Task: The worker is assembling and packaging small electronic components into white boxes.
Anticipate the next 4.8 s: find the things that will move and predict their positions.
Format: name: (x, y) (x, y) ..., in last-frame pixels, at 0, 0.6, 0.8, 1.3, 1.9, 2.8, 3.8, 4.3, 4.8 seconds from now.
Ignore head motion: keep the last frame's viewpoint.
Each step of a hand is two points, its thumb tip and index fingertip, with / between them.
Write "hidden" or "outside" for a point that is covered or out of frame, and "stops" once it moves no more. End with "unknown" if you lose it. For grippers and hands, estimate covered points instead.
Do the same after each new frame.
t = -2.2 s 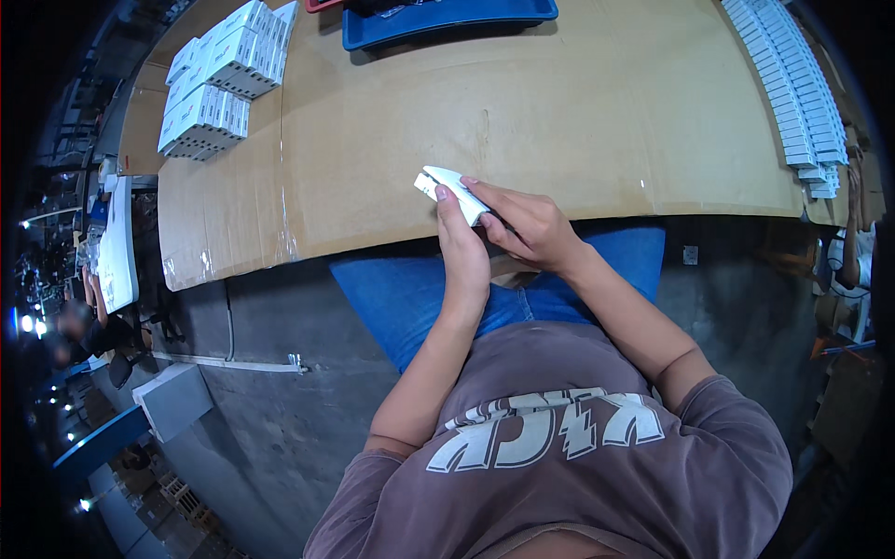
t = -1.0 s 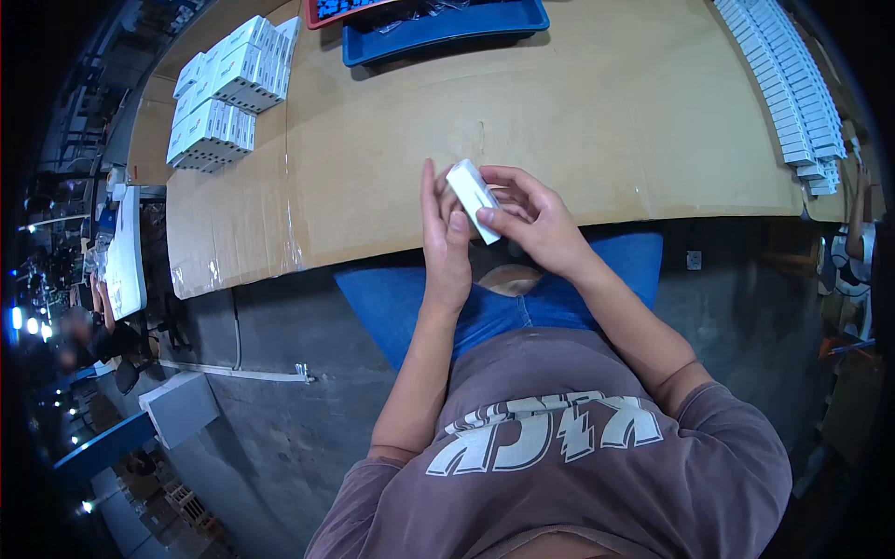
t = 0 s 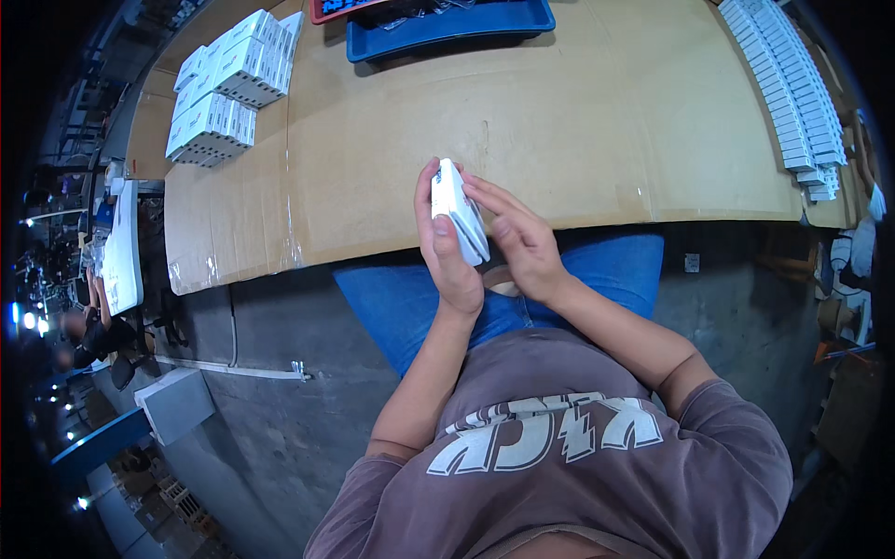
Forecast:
white square plastic housing base: (452, 212) (486, 223) (470, 216) (464, 222) (462, 219) (464, 201) (427, 127) (429, 134) (429, 134)
white square cover plate: (467, 211) (500, 223) (482, 214) (475, 218) (479, 217) (518, 138) (499, 126) stops
small clear zip bag: hidden hidden hidden hidden hidden hidden hidden (394, 26) (417, 27)
left hand: (431, 219)/(436, 164) (483, 262)/(470, 177) (478, 248)/(430, 170) (477, 250)/(440, 179) (469, 260)/(437, 178) (407, 188)/(453, 160) (463, 175)/(451, 142) (464, 185)/(442, 145) (453, 181)/(434, 146)
right hand: (481, 230)/(469, 190) (503, 198)/(472, 212) (507, 185)/(480, 193) (473, 229)/(467, 190) (482, 218)/(463, 189) (508, 141)/(512, 95) (483, 105)/(484, 95) (385, 59)/(404, 37) (435, 24)/(437, 27)

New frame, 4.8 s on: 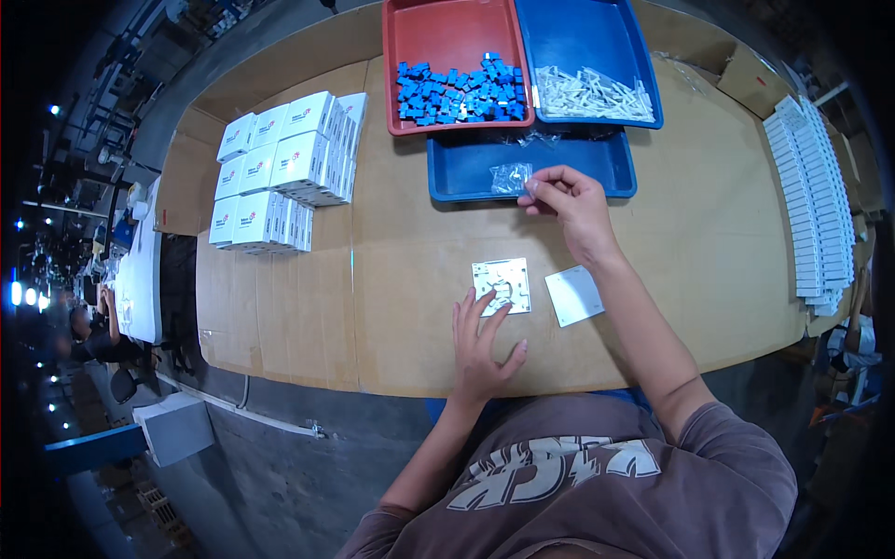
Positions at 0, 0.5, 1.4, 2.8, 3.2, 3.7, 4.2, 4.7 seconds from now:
small clear zip bag: (510, 177) (540, 276) (520, 285) (519, 290) (519, 294) (520, 288) (537, 322) (528, 318)
left hand: (522, 343)/(509, 308) (519, 277)/(519, 274) (508, 279)/(507, 270) (538, 303)/(531, 263) (540, 306)/(531, 271) (540, 300)/(527, 270) (529, 304)/(556, 310) (509, 296)/(547, 303)
right hand: (531, 182)/(530, 180) (554, 275)/(552, 274) (543, 274)/(540, 271) (536, 279)/(533, 275) (540, 281)/(535, 274) (550, 266)/(543, 264) (610, 98)/(600, 91) (592, 98)/(587, 94)

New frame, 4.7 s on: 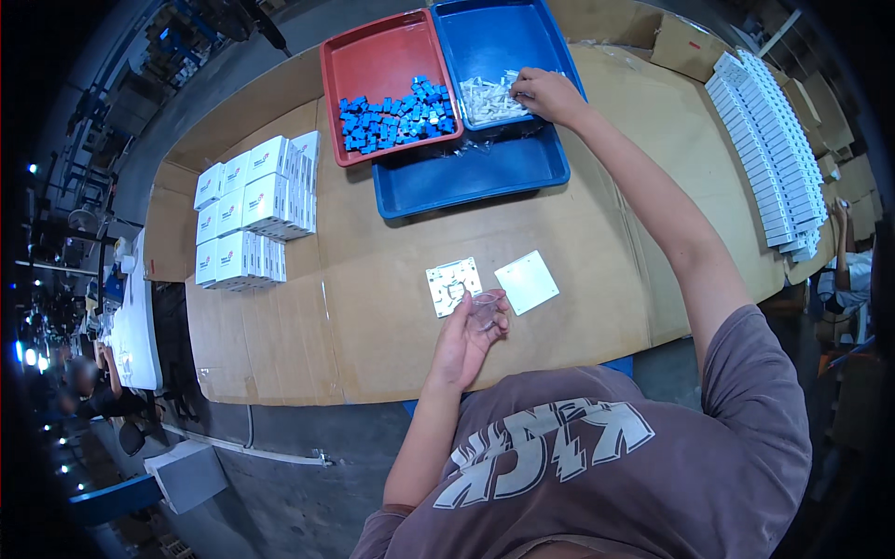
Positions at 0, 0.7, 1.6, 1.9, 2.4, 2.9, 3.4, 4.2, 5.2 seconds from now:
small clear zip bag: (484, 312) (468, 286) (477, 291) (475, 291) (476, 304) (475, 308) (471, 308) (486, 304) (490, 310)
small screw: (515, 95) (479, 225) (468, 272) (474, 272) (477, 318) (477, 322) (474, 323) (487, 319) hidden
white wall plug: hidden hidden hidden hidden hidden (497, 110) (514, 71) (489, 275) (487, 320)
left hand: (462, 294)/(500, 295) (438, 271)/(479, 263) (450, 271)/(481, 264) (448, 274)/(482, 265) (450, 289)/(488, 281) (452, 295)/(488, 286) (444, 293)/(486, 288) (464, 287)/(494, 282) (468, 293)/(500, 291)
right hand: (521, 99)/(516, 97) (486, 223)/(478, 216) (467, 274)/(466, 279) (470, 255)/(467, 264) (512, 110)/(504, 107) (504, 111)/(500, 106) (521, 69)/(511, 68) (497, 275)/(489, 266) (482, 299)/(480, 303)

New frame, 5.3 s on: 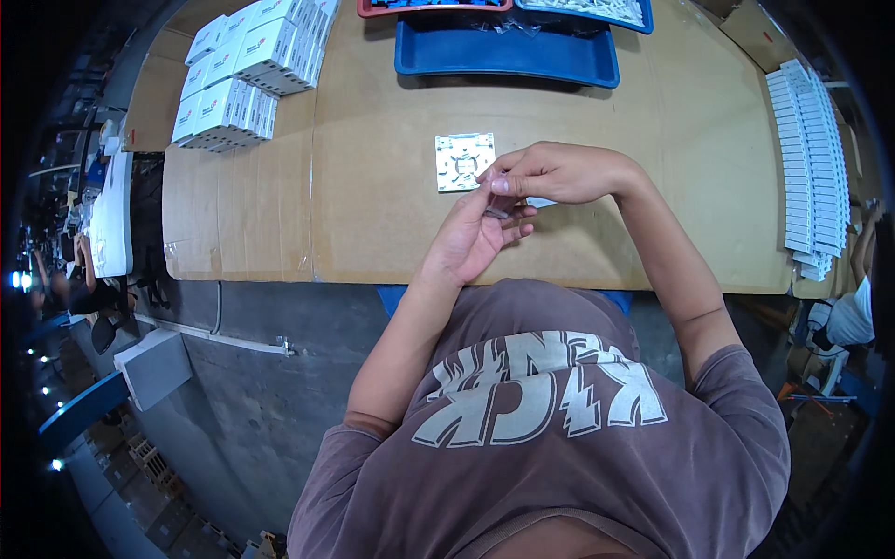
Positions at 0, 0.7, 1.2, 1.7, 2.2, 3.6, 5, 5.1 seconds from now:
small clear zip bag: (501, 201) (501, 211) (493, 220) (495, 220) (491, 179) (498, 183) (476, 182) (483, 179)
white wall plug: (496, 212) (495, 222) (488, 229) (490, 230) (489, 192) (494, 198) (476, 197) (482, 195)
small screw: hidden hidden outside outside (532, 94) (500, 158) hidden hidden
left hand: (481, 175)/(517, 178) (480, 186)/(524, 196) (472, 196)/(516, 205) (473, 196)/(517, 206) (461, 156)/(506, 149) (471, 162)/(510, 162) (451, 163)/(493, 160) (454, 159)/(496, 155)
right hand: (494, 188)/(496, 199) outside (578, 6)/outside outside (548, 86)/(539, 78) (503, 147)/(492, 155) outside outside

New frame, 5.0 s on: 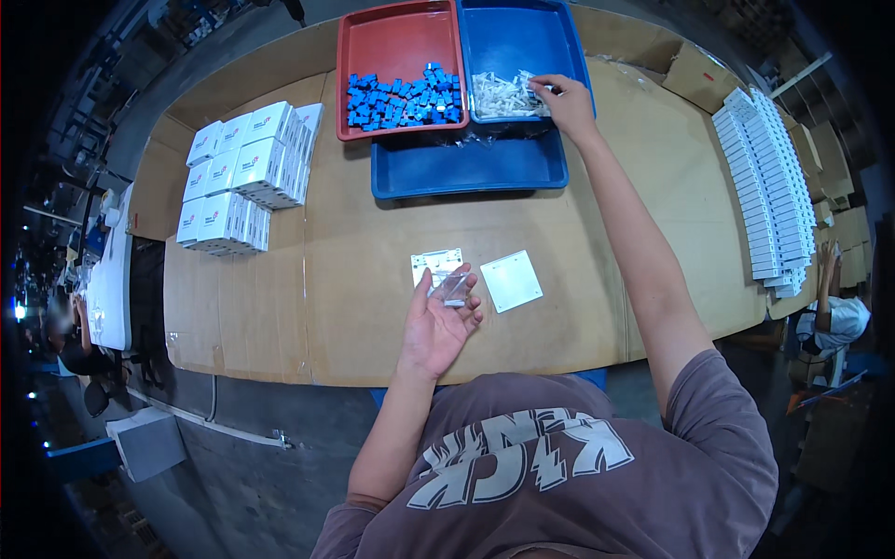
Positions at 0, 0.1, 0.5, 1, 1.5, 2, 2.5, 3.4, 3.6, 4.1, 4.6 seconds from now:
white wall plug: (543, 87) (555, 86) (474, 234) (471, 272) (462, 296) hidden hidden hidden hidden hidden hidden
small screw: hidden hidden hidden hidden hidden hidden (538, 80) (470, 257) (467, 268) (455, 273) hidden
left hand: (429, 275)/(465, 268) (431, 271)/(468, 264) (433, 270)/(467, 262) (443, 274)/(471, 271) (442, 275)/(468, 271) (438, 278)/(472, 273) (441, 284)/(473, 279) (439, 272)/(471, 268) (443, 274)/(471, 270) (442, 278)/(470, 274) (457, 277)/(479, 277)
right hand: (531, 89)/(533, 83) (541, 84)/(542, 80) (488, 221)/(481, 218) (478, 265)/(474, 261) (462, 274)/(457, 280) (528, 125)/(525, 119) (539, 87)/(539, 72) (478, 240)/(477, 236) (471, 259)/(468, 256) (465, 271)/(466, 270) (477, 281)/(475, 277)

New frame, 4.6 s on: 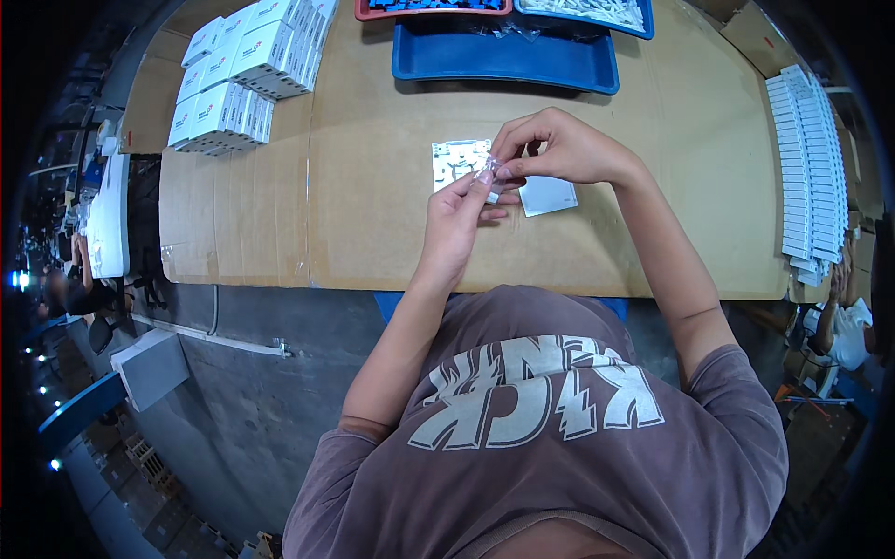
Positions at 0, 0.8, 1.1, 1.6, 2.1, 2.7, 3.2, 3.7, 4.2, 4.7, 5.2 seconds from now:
small clear zip bag: (494, 183) (487, 179) (489, 179) (490, 175) (492, 177) (486, 176) (489, 181) (489, 182) (482, 172) (504, 181) (510, 173)
left hand: (483, 171)/(507, 175) (469, 168)/(470, 158) (467, 169)/(471, 161) (467, 170)/(467, 161) (468, 168)/(468, 161) (472, 170)/(470, 163) (478, 176)/(478, 166) (481, 176)/(480, 170) (452, 158)/(465, 161) (488, 180)/(497, 169) (486, 177)/(486, 160)
right hand: (507, 177)/(504, 173) (496, 163)/(490, 152) (502, 161)/(496, 155) (509, 156)/(500, 153) (507, 157)/(499, 153) (499, 165)/(492, 160) (495, 171)/(490, 169) (494, 170)/(487, 167) (504, 165)/(500, 161) (528, 176)/(518, 168) (506, 186)/(508, 157)

